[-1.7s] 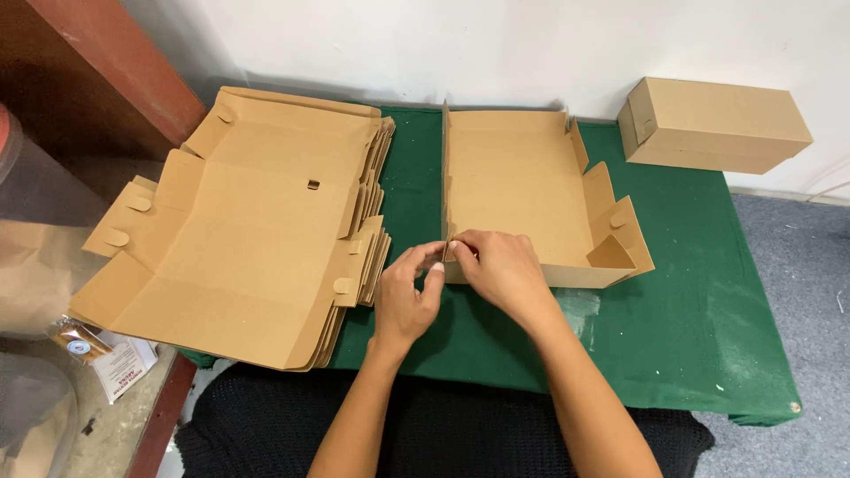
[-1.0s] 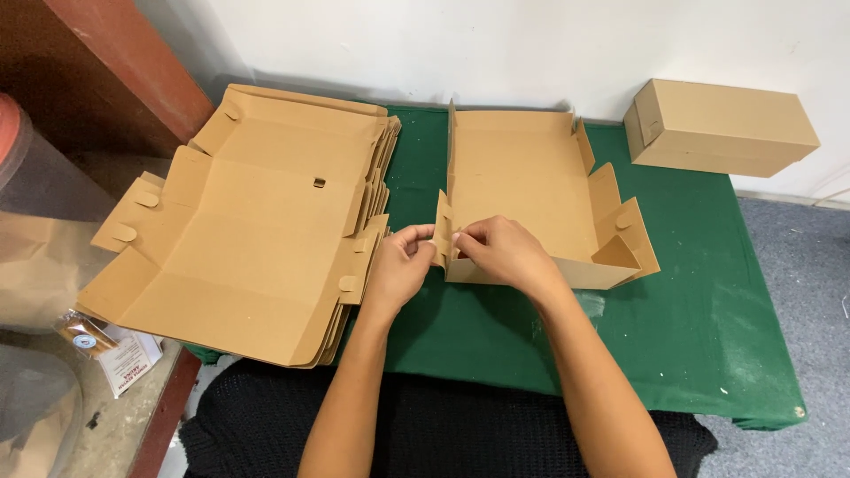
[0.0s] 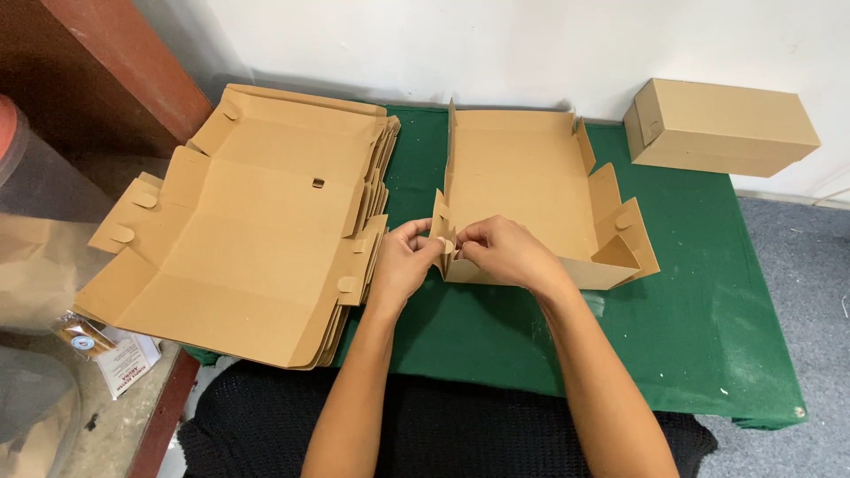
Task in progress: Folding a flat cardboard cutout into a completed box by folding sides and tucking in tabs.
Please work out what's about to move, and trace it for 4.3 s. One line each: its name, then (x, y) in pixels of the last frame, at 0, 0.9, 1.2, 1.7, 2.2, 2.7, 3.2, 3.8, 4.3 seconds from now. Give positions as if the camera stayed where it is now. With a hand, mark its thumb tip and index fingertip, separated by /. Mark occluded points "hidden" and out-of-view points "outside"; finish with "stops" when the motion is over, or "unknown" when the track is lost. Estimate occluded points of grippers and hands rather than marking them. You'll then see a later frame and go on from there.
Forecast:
left hand: (445, 246)/(439, 226) (446, 246)/(451, 228) (443, 250)/(455, 244) (449, 229)/(449, 239) (449, 240)/(459, 246) (454, 248)/(453, 255) (462, 244)/(472, 247) (594, 256)/(597, 260) (598, 254)/(598, 265)
right hand: (464, 247)/(460, 263) (462, 249)/(469, 263) (463, 247)/(462, 263) (462, 249)/(464, 261) (475, 252)/(473, 265) (503, 225)/(503, 225) (644, 245)/(655, 236) (614, 262)/(625, 240) (611, 267)/(628, 240)

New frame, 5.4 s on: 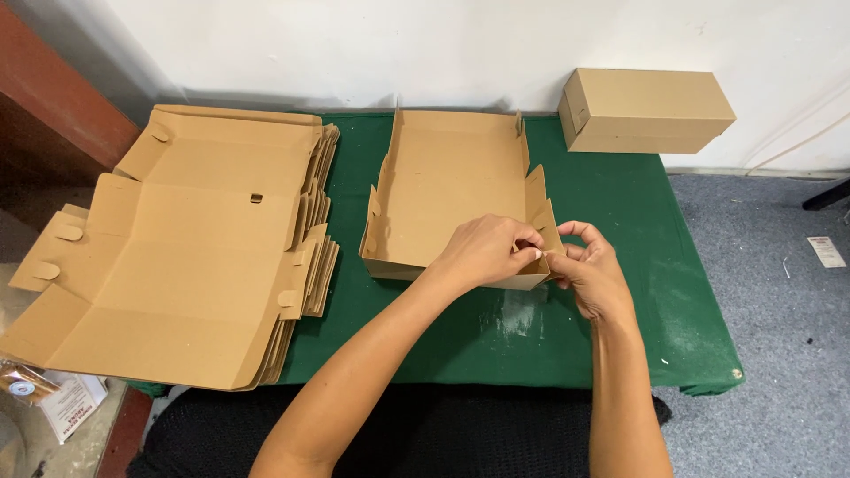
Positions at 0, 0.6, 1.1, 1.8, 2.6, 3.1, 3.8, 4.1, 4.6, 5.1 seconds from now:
brown cardboard box with hinged lid and tabs: (457, 197) (457, 198) (457, 198) (457, 200) (455, 197) (450, 205) (467, 210) (472, 216) (491, 214) (493, 214)
left hand: (531, 251)/(541, 247) (534, 249)/(542, 245) (534, 258)/(542, 247) (529, 261)/(534, 258) (508, 257)/(525, 261) (376, 214)/(378, 194) (369, 235)/(376, 215) (371, 238)/(380, 216) (383, 233)/(388, 213) (390, 232)/(388, 215)
right hand: (544, 261)/(559, 232) (548, 258)/(551, 240) (549, 255)/(552, 242) (549, 251)/(551, 240) (539, 261)/(546, 244) (503, 220)/(519, 194) (395, 191)/(389, 190) (427, 192)/(418, 177) (415, 242)/(412, 230) (405, 246)/(406, 233)

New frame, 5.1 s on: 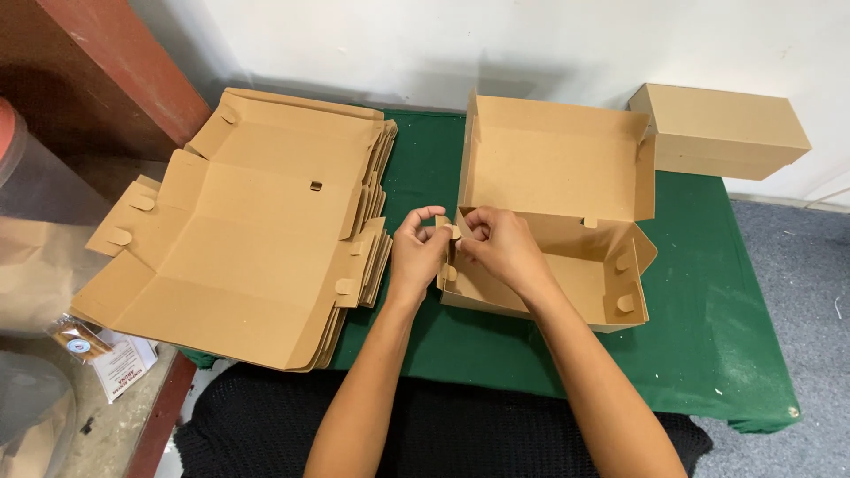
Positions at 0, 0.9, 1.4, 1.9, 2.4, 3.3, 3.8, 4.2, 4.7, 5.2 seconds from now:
brown cardboard box with hinged lid and tabs: (555, 223) (554, 226) (551, 222) (548, 222) (549, 221) (543, 213) (527, 196) (526, 191) (520, 191) (509, 200)
left hand: (448, 231)/(445, 215) (444, 231)/(446, 212) (447, 236)/(460, 227) (443, 228)/(448, 235) (438, 236)/(440, 240) (429, 232)/(437, 234) (415, 212)/(433, 220) (546, 223)/(556, 217) (612, 200)/(618, 208) (579, 184)/(583, 188)
right hand: (463, 247)/(464, 235) (465, 234)/(460, 236) (462, 229)/(461, 242) (466, 236)/(461, 247) (465, 240)/(462, 256) (434, 265)/(447, 282) (605, 230)/(613, 239) (603, 240)/(600, 241) (612, 244)/(603, 245) (623, 248)/(614, 249)

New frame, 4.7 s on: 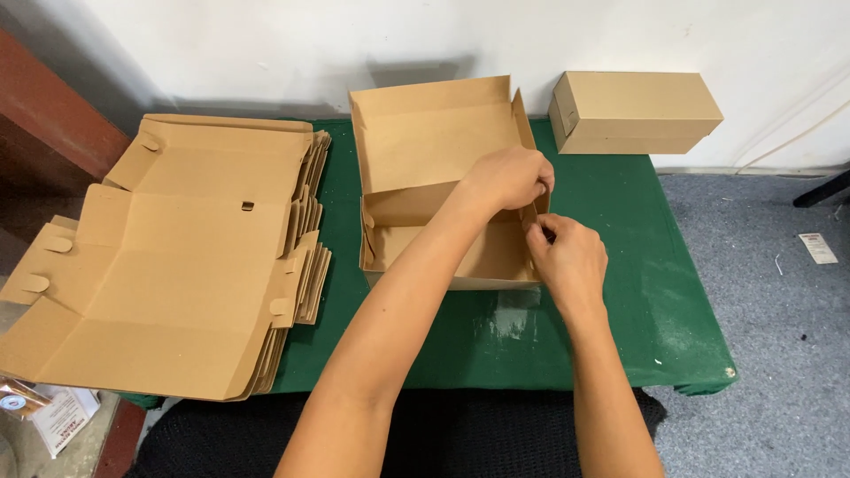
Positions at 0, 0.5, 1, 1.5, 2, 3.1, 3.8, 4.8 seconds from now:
brown cardboard box with hinged lid and tabs: (449, 189) (438, 199) (445, 196) (446, 201) (448, 202) (448, 203) stops
left hand: (538, 188)/(544, 195) (504, 176)/(510, 179) (503, 206)/(516, 194) (518, 230)/(526, 209) (514, 230)/(527, 212) (523, 235)/(527, 232) (526, 255)/(513, 268) (401, 221)/(360, 175)
right hand: (539, 232)/(532, 233) (549, 234)/(543, 236) (536, 229)/(530, 232) (526, 220)/(526, 226) (523, 225)/(529, 230) (534, 219)/(533, 223) (523, 243)/(530, 225) (476, 219)/(511, 195)

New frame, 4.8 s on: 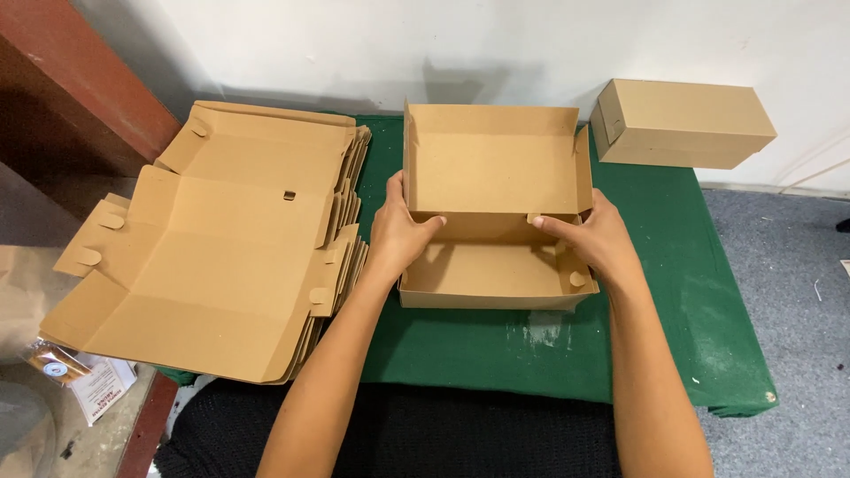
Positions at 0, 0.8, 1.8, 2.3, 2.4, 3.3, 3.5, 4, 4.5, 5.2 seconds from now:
brown cardboard box with hinged lid and tabs: (495, 212) (498, 216) (501, 215) (503, 218) (506, 219) (531, 215) (521, 219) (524, 235) (526, 232) (533, 230)
left hand: (444, 222)/(405, 173) (449, 218)/(411, 173) (449, 221)/(415, 171) (458, 221)/(421, 173) (462, 206)/(429, 171) (417, 185)/(424, 162) (409, 198)/(418, 168) (411, 193)/(417, 179) (423, 200)/(429, 191) (432, 201)/(432, 198)
right hand: (523, 225)/(558, 203) (535, 222)/(569, 209) (535, 222)/(567, 210) (537, 229)/(568, 211) (538, 229)/(568, 210) (452, 162)/(471, 123) (399, 159)/(411, 127) (429, 201)/(446, 192) (433, 207)/(436, 206) (443, 209)/(442, 208)

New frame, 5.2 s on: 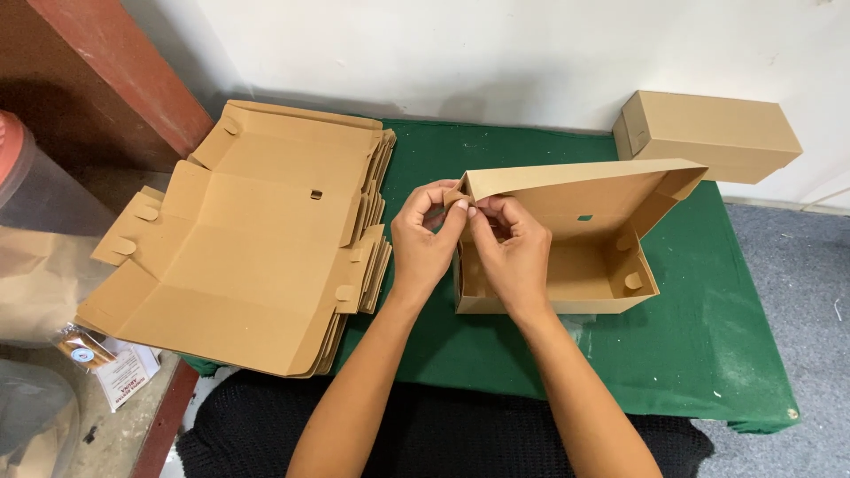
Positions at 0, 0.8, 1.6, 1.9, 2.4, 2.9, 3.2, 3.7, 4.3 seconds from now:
brown cardboard box with hinged lid and tabs: (563, 235) (569, 236) (575, 245) (577, 244) (571, 251) (570, 251) (530, 229) (529, 228) (522, 223)
left hand: (463, 203)/(463, 200) (469, 209)/(471, 200) (467, 210)/(470, 204) (466, 212)/(463, 210) (461, 207)/(459, 217) (457, 199)/(479, 159) (426, 180)/(440, 133) (430, 174)/(441, 141) (582, 243)/(592, 230)
right hand: (474, 211)/(473, 210) (483, 211)/(477, 213) (479, 207)/(477, 207) (481, 205)/(477, 205) (478, 194)/(477, 222) (487, 203)/(484, 200) (534, 220)/(534, 210) (611, 218)/(638, 235) (631, 215)/(641, 210)

